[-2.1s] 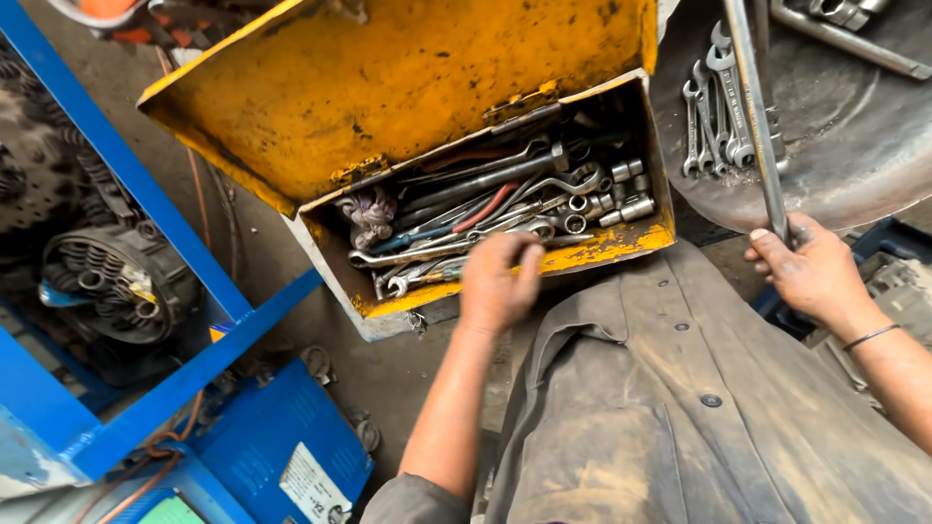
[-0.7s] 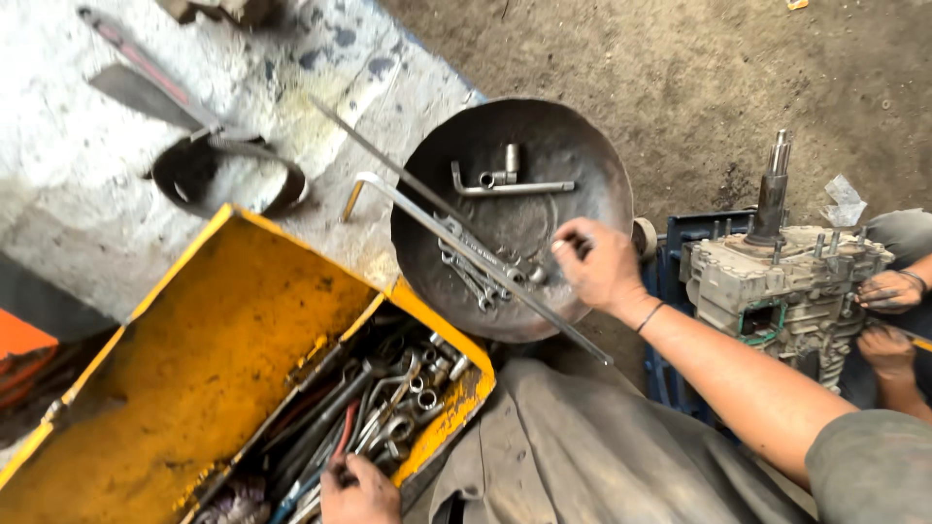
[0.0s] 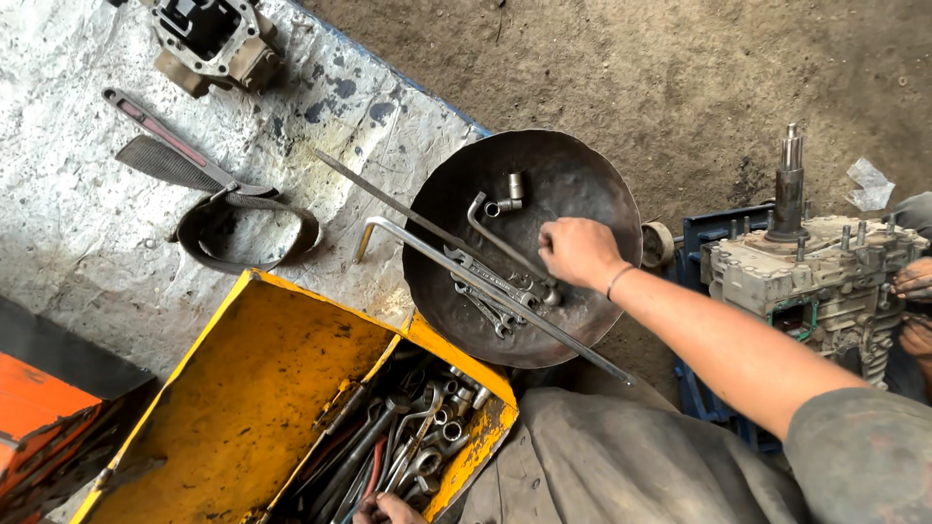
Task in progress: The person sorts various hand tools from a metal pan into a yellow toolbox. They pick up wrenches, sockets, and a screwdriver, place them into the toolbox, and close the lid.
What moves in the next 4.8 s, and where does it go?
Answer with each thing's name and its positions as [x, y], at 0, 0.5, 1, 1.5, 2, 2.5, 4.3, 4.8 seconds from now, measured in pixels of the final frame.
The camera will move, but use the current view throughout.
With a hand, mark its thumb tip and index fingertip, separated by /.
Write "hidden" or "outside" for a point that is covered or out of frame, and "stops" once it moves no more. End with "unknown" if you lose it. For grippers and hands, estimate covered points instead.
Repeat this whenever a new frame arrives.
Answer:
steel socket: [515, 185] [522, 177] [520, 230] stops
straight steel pipe: hidden hidden hidden hidden hidden hidden [695, 385] [714, 394]
left hand: [380, 478]/[382, 480] [380, 490]/[381, 492] [392, 471]/[387, 476] [385, 475]/[382, 477] [407, 458]/[398, 460] [459, 490]/[451, 478] unknown
right hand: [544, 247]/[547, 245] [516, 215]/[507, 173] [553, 241]/[555, 237] [534, 248]/[535, 241] [541, 276]/[547, 268] [564, 428]/[560, 419] [723, 382]/[698, 403] [733, 373]/[728, 390]

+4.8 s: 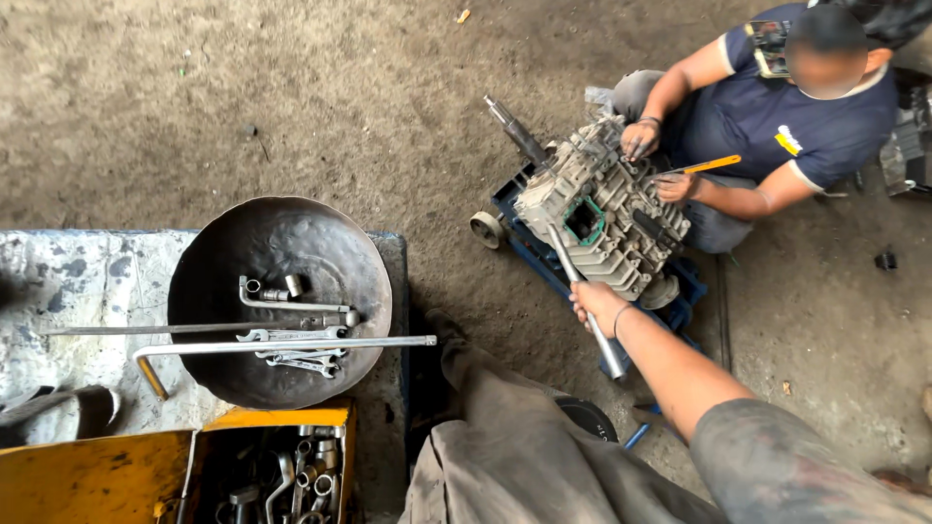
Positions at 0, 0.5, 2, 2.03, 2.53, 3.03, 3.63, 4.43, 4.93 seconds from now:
yellow metal toolbox with hinged lid: [189, 477] [189, 477] [189, 477] [189, 477] outside outside outside stops
straight steel pipe: [585, 301] [547, 287] [274, 394] [279, 400] stops
right hand: [563, 281]/[566, 296] [519, 270]/[545, 283] [345, 348]/[339, 332] [348, 348]/[341, 331] [428, 387]/[426, 372] [424, 408]/[423, 398] [427, 419]/[427, 406] [420, 457]/[421, 443] [422, 510]/[436, 498]

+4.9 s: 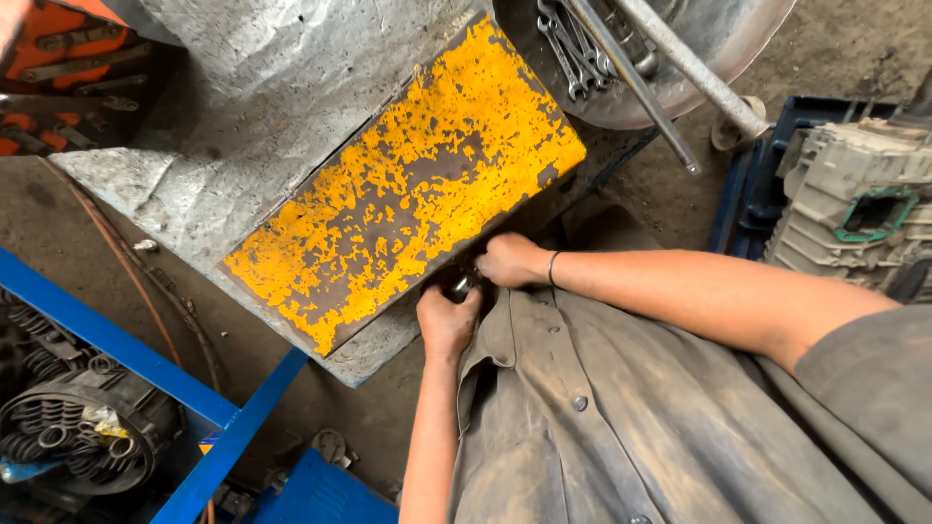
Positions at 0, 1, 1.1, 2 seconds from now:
left hand: [474, 288]/[459, 282] [463, 272]/[476, 278] [462, 271]/[473, 267] [436, 272]/[447, 262]
right hand: [480, 267]/[491, 269] [487, 278]/[487, 279] [485, 275]/[485, 275] [470, 285]/[469, 278]

